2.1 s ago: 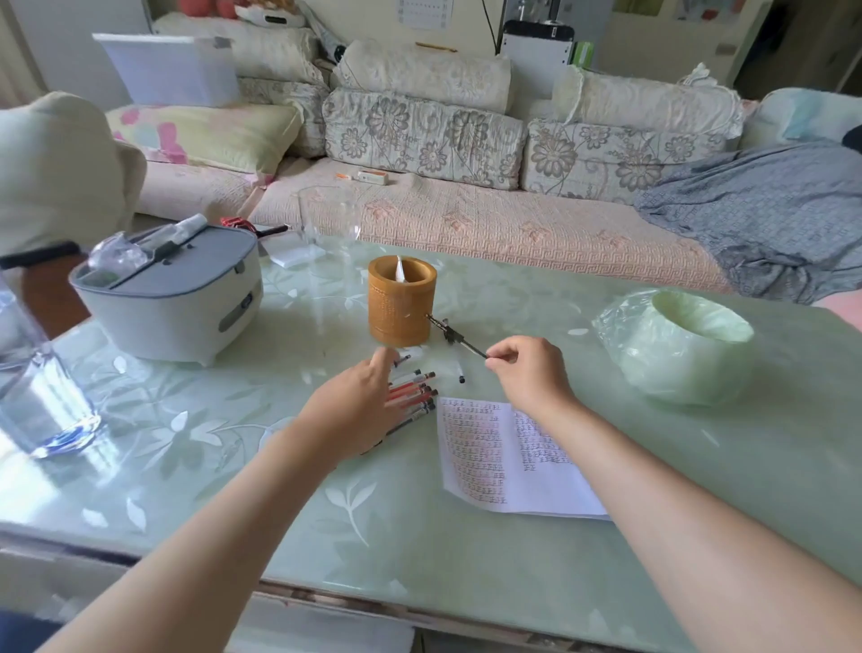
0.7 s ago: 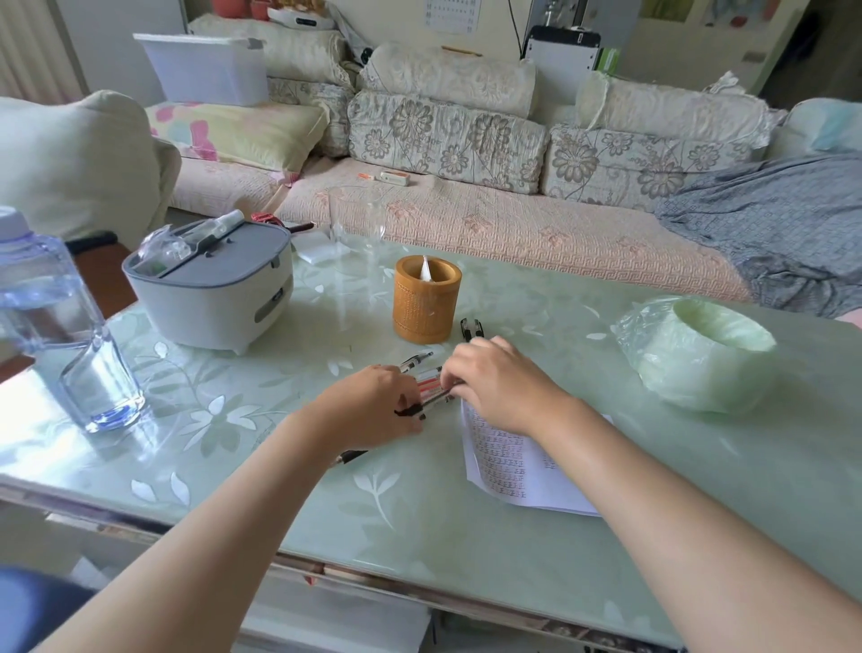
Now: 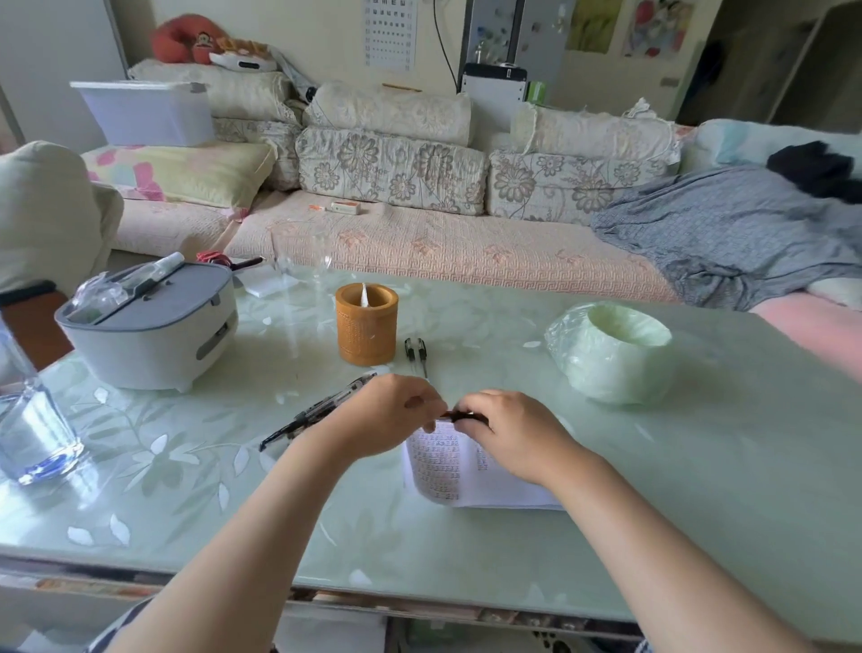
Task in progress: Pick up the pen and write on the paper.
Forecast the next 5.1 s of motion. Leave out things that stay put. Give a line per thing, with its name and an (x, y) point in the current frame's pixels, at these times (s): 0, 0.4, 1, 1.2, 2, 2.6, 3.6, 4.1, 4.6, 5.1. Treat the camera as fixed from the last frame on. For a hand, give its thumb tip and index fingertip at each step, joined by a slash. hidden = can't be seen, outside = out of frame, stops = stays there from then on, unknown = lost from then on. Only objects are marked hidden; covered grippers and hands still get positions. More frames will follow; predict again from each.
black gel pen: (465, 416) (501, 423) (524, 419) (520, 422) (540, 435) (547, 446) (545, 455) (546, 453) (547, 454) (552, 445)
left hand: (441, 408)/(441, 419) (474, 416)/(475, 423) (482, 414)/(483, 417) (472, 413)/(473, 414) (480, 441)/(462, 427) (491, 452)/(468, 428) stops
right hand: (455, 417)/(453, 419) (480, 426)/(489, 435) (492, 411)/(488, 417) (494, 414)/(485, 412) (500, 442)/(494, 439) (502, 463)/(514, 459) (505, 467)/(517, 464) (506, 468)/(518, 464) (504, 468)/(514, 467) (505, 463)/(518, 459)

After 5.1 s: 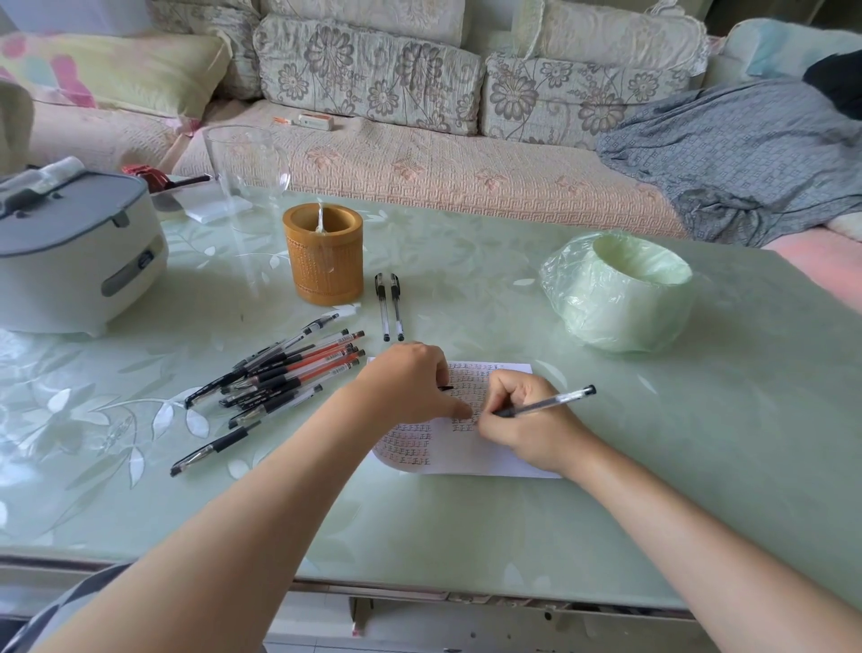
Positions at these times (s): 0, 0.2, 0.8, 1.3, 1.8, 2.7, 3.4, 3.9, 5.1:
black gel pen: (541, 404) (537, 393) (504, 369) (491, 369) (485, 390) (419, 342) (398, 303) (408, 303) (408, 303)
black gel pen: (222, 443) (222, 443) (222, 443) (222, 443) (222, 443) (222, 443) (222, 443) (288, 398) (440, 378)
left hand: (473, 412)/(443, 383) (455, 409)/(442, 383) (425, 358)/(434, 366) (445, 364)/(448, 378) (470, 393)/(470, 410) (396, 318)/(398, 310) (283, 421)/(277, 398) (274, 407)/(287, 396) (407, 363)/(413, 370)
right hand: (484, 422)/(500, 419) (481, 400)/(488, 395) (491, 357)/(485, 328) (475, 370)/(462, 363) (443, 415)/(502, 399) (454, 371)/(448, 359) (411, 329)/(423, 333) (309, 381)/(294, 384) (431, 373)/(428, 374)

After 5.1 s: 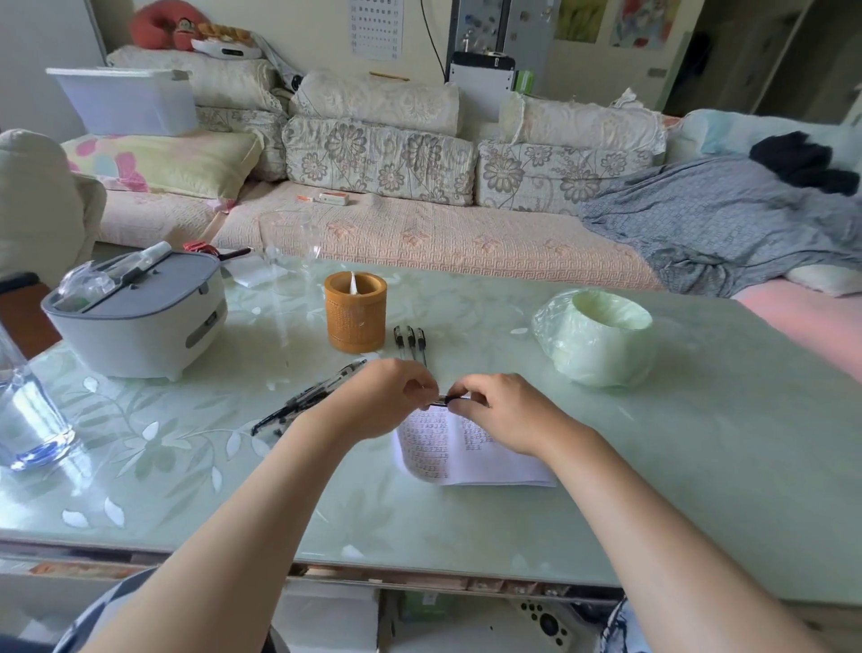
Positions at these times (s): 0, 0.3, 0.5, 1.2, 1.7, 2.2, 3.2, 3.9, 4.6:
black gel pen: (458, 400) (483, 400) (488, 399) (506, 413) (516, 414) (542, 416) (537, 427) stops
left hand: (431, 392)/(435, 398) (458, 397)/(459, 393) (465, 398)/(465, 397) (451, 406)/(449, 405) (471, 418)/(461, 407) (486, 430)/(462, 408) stops
right hand: (449, 399)/(446, 402) (466, 398)/(464, 410) (468, 397)/(472, 410) (497, 410)/(482, 399) (491, 414)/(483, 398) (494, 437)/(506, 434) (492, 442)/(509, 441) stops

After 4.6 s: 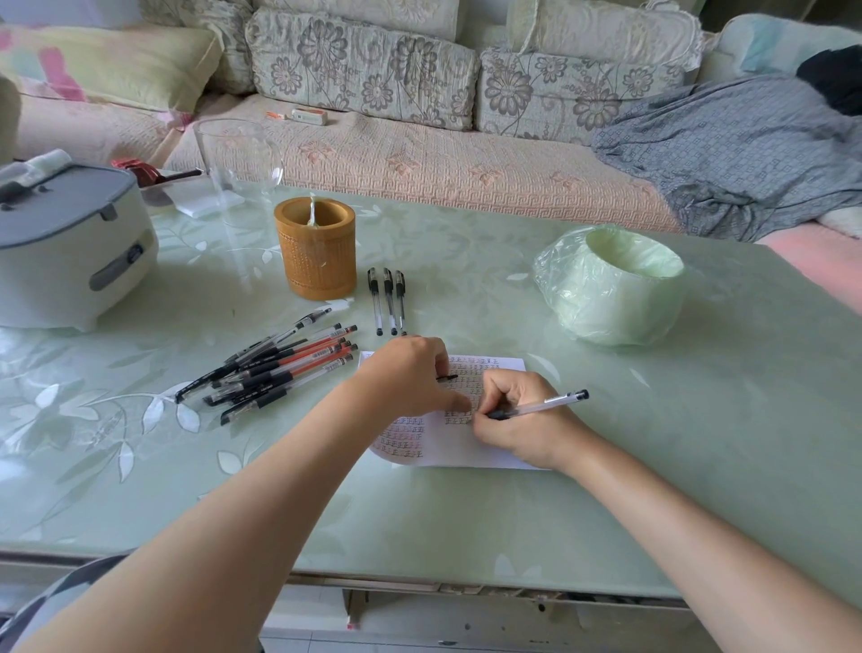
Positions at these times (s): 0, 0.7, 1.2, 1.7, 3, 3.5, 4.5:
black gel pen: (535, 407) (530, 380) (494, 353) (481, 367) (456, 357) (412, 312) (408, 297)
black gel pen: (272, 396) (272, 396) hidden hidden hidden hidden (303, 355)
left hand: (472, 402)/(443, 370) (440, 388)/(441, 380) (424, 354)/(433, 354) (440, 366)/(444, 375) (430, 352)/(429, 358) (371, 324)/(369, 296) (292, 372)/(300, 364)
right hand: (479, 420)/(495, 420) (492, 373)/(471, 358) (473, 352)/(472, 333) (467, 368)/(455, 366) (470, 367)/(471, 357) (446, 332)/(430, 319) (319, 356)/(310, 359)

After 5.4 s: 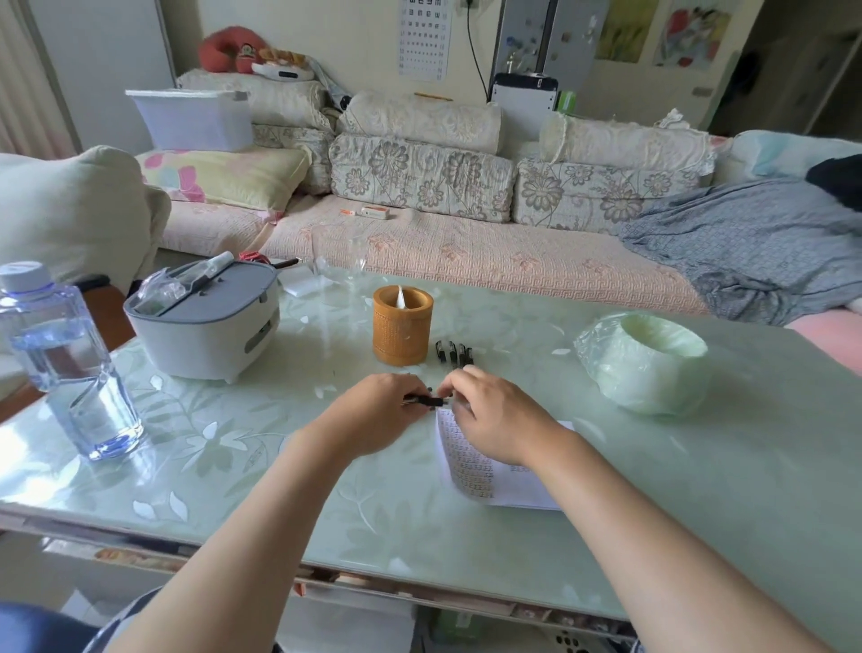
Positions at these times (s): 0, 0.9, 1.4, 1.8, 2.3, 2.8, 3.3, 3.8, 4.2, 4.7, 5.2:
black gel pen: (439, 401) (551, 426) (562, 433) (576, 448) (585, 440) (594, 453) (590, 455) (590, 458) (590, 459) (591, 460) (587, 447)
left hand: (426, 403)/(427, 402) (531, 421)/(529, 421) (528, 417)/(525, 418) (504, 428)/(513, 425) (528, 451)/(510, 429) (535, 453)/(509, 427) (533, 453)/(507, 427) (533, 453)/(508, 427) (535, 454)/(508, 428) (534, 455)/(508, 428) (501, 443)/(504, 432)
right hand: (457, 397)/(441, 393) (531, 423)/(541, 437) (536, 426)/(531, 414) (564, 431)/(545, 425) (553, 453)/(547, 447) (545, 463)/(559, 461) (545, 465)/(561, 465) (545, 469)/(561, 468) (548, 470)/(561, 469) (545, 471)/(559, 471) (543, 450)/(548, 446)

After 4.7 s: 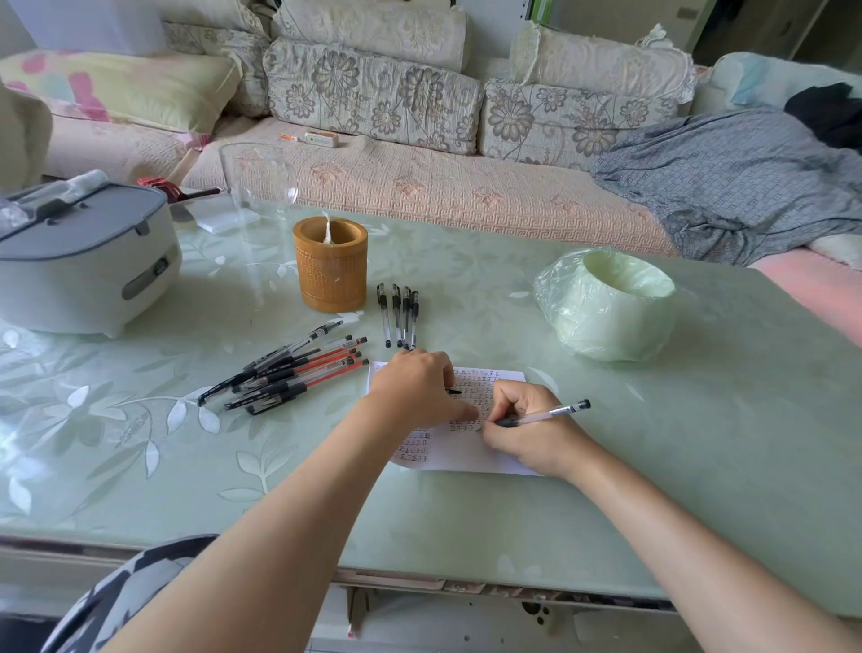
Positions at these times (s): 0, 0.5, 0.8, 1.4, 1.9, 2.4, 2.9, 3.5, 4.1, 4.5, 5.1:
black gel pen: (540, 416) (537, 402) (537, 384) (503, 382) (507, 390) (559, 413) (567, 367) (644, 229) (611, 252) (592, 265) (592, 265)
left hand: (479, 412)/(451, 382) (442, 399)/(446, 387) (442, 374)/(454, 378) (450, 367)/(458, 367) (484, 380)/(486, 394) (543, 411)/(532, 427) (565, 340)/(551, 367) (531, 391)/(523, 362) (528, 380)/(519, 355) (421, 347)/(421, 337) (292, 404)/(301, 386)
right hand: (489, 430)/(504, 429) (488, 406)/(493, 402) (518, 378)/(502, 344) (496, 383)/(484, 374) (486, 399)/(502, 399) (513, 412)/(569, 427) (563, 375)/(579, 388) (639, 196)/(638, 204) (591, 253)/(589, 250) (455, 314)/(446, 314) (350, 373)/(333, 369)

